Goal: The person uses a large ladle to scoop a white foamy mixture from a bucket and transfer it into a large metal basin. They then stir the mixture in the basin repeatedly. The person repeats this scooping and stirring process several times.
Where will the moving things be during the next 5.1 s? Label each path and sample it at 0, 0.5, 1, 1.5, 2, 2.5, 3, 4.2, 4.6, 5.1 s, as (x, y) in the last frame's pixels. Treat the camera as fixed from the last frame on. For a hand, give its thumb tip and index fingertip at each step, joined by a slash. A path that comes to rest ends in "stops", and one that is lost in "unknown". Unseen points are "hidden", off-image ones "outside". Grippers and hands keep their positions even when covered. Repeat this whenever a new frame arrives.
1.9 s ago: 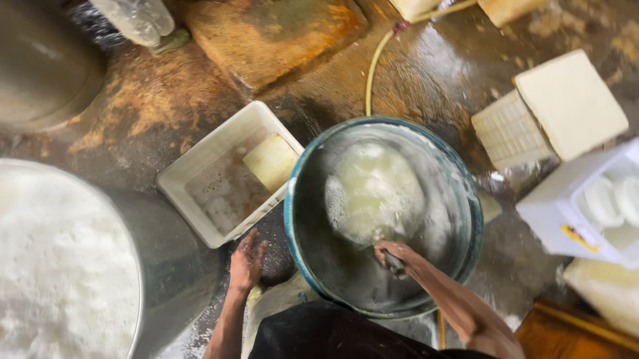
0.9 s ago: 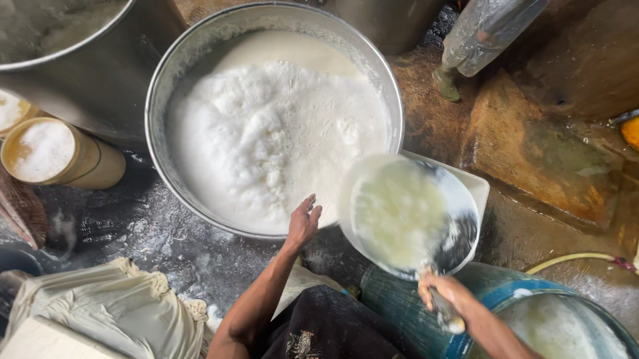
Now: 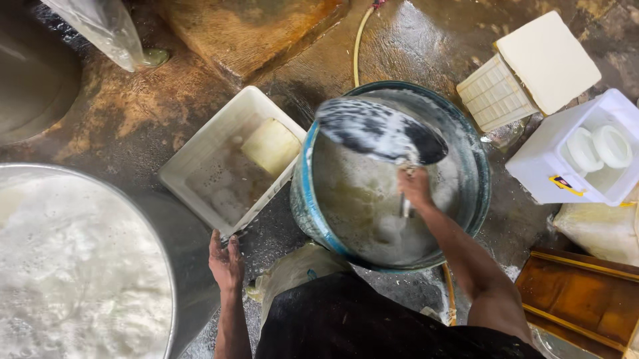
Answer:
large metal ladle: (382, 134) (383, 169) (369, 157) (233, 214) (111, 248) outside outside (7, 301) (24, 246) outside
left hand: (233, 238)/(214, 232) (253, 241)/(234, 236) (210, 266)/(192, 264) outside outside outside outside outside outside outside
right hand: (398, 170)/(399, 176) (381, 209)/(379, 214) (397, 203)/(400, 210) (285, 245)/(291, 251) (177, 255)/(181, 256) (11, 212)/(4, 201) outside (36, 274)/outside (72, 231)/(66, 225) (23, 306)/(29, 302)

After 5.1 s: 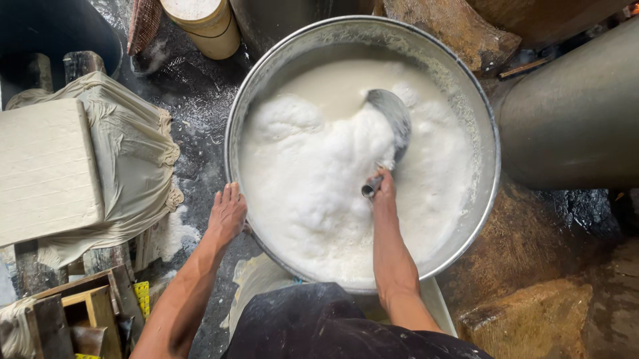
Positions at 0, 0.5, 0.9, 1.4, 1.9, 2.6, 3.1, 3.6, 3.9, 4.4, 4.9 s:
large metal ladle: (391, 128) (314, 99) (333, 137) (407, 188) (396, 178) (320, 88) (356, 135) (417, 178) (424, 192) (385, 119) (322, 86)
left hand: (246, 232)/(239, 198) (242, 239)/(236, 200) (247, 238)/(238, 200) (247, 215)/(240, 192) (246, 221)/(239, 185) (242, 226)/(236, 186) (242, 224)/(235, 191) (244, 223)/(234, 194) (244, 223)/(238, 187) (242, 226)/(237, 186) (236, 231)/(232, 190)
right hand: (379, 163)/(379, 165) (329, 120)/(340, 111) (349, 162)/(363, 139) (413, 214)/(424, 206) (390, 215)/(396, 211) (338, 116)/(348, 101) (368, 158)/(382, 134) (421, 212)/(446, 195) (417, 228)/(433, 220) (383, 156)/(384, 151) (343, 109)/(357, 88)

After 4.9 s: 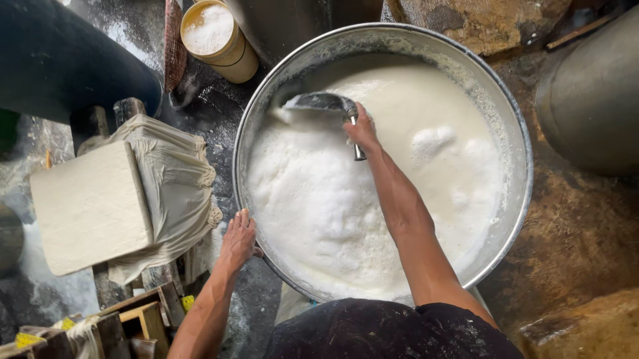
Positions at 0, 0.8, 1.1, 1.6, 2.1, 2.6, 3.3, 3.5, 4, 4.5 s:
large metal ladle: (324, 106) (405, 173) (437, 198) (388, 162) (324, 94) (350, 137) (431, 197) (422, 205) (362, 133) (314, 132)
right hand: (348, 123)/(360, 100) (417, 191)/(434, 164) (445, 229)/(466, 211) (393, 199)/(394, 196) (350, 124)/(360, 103) (368, 150)/(370, 123) (441, 232)/(462, 213) (425, 241)/(440, 227) (371, 167)/(373, 162) (337, 146)/(342, 118)

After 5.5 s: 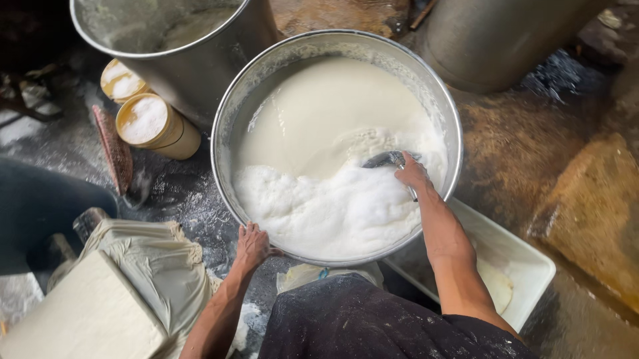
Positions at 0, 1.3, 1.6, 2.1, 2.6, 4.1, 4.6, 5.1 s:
large metal ladle: (389, 163) outside outside outside outside outside outside outside
left hand: (282, 256)/(261, 246) outside outside outside outside/(452, 340) (377, 288)/(375, 256) outside outside
right hand: (397, 173)/(404, 150) outside outside outside outside outside outside outside

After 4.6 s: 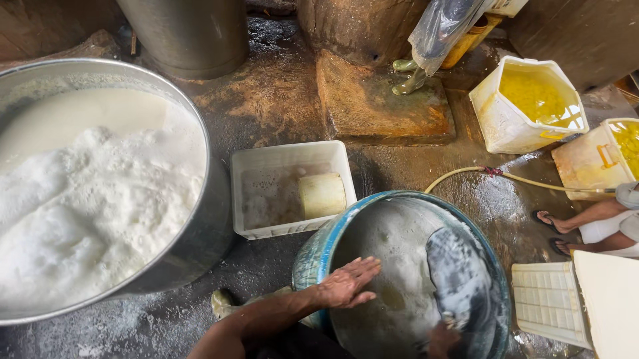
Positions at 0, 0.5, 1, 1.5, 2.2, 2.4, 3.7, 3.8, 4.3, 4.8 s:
large metal ladle: (459, 279) (418, 263) (386, 236) (255, 198) (297, 159) (385, 197) (391, 240) (375, 228) (220, 188) (159, 131)
left hand: (372, 295)/(377, 266) (365, 274)/(365, 245) (195, 240)/(170, 223) (129, 260)/(97, 252) (229, 242)/(211, 212) (298, 256)/(296, 221) (225, 233)/(205, 213) (177, 238)/(151, 224) (86, 282)/(45, 279) (91, 285)/(42, 291)
right hand: (427, 313)/(426, 317) (391, 297)/(390, 305) (381, 284)/(380, 293) (283, 245)/(285, 251) (291, 206)/(291, 209) (358, 229)/(358, 230) (383, 292)/(385, 299) (370, 281)/(369, 288) (245, 235)/(246, 242) (195, 157)/(196, 162)

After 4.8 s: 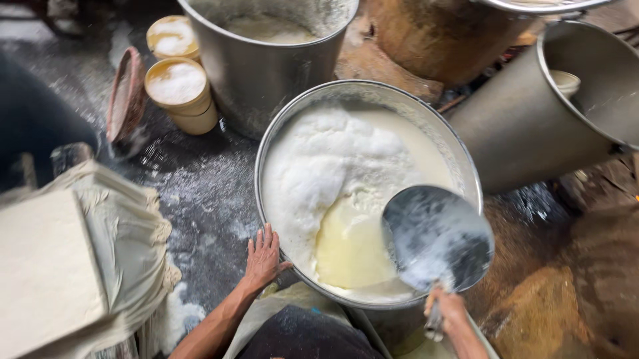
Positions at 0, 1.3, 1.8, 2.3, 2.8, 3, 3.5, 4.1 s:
large metal ladle: (437, 241) (330, 147) (372, 191) (441, 231) (399, 181) (366, 156) (317, 180) (389, 197)
left hand: (289, 265)/(273, 232) (273, 282)/(257, 241) (282, 276)/(265, 237) (281, 280)/(266, 241) (279, 289)/(265, 246) (279, 292)/(264, 250) (284, 297)/(264, 253) (279, 285)/(259, 243)
right hand: (433, 286)/(429, 289) (344, 166)/(357, 148) (386, 214)/(400, 193) (444, 268)/(446, 263) (397, 215)/(399, 219) (370, 190)/(371, 190) (336, 196)/(342, 172) (405, 220)/(415, 201)

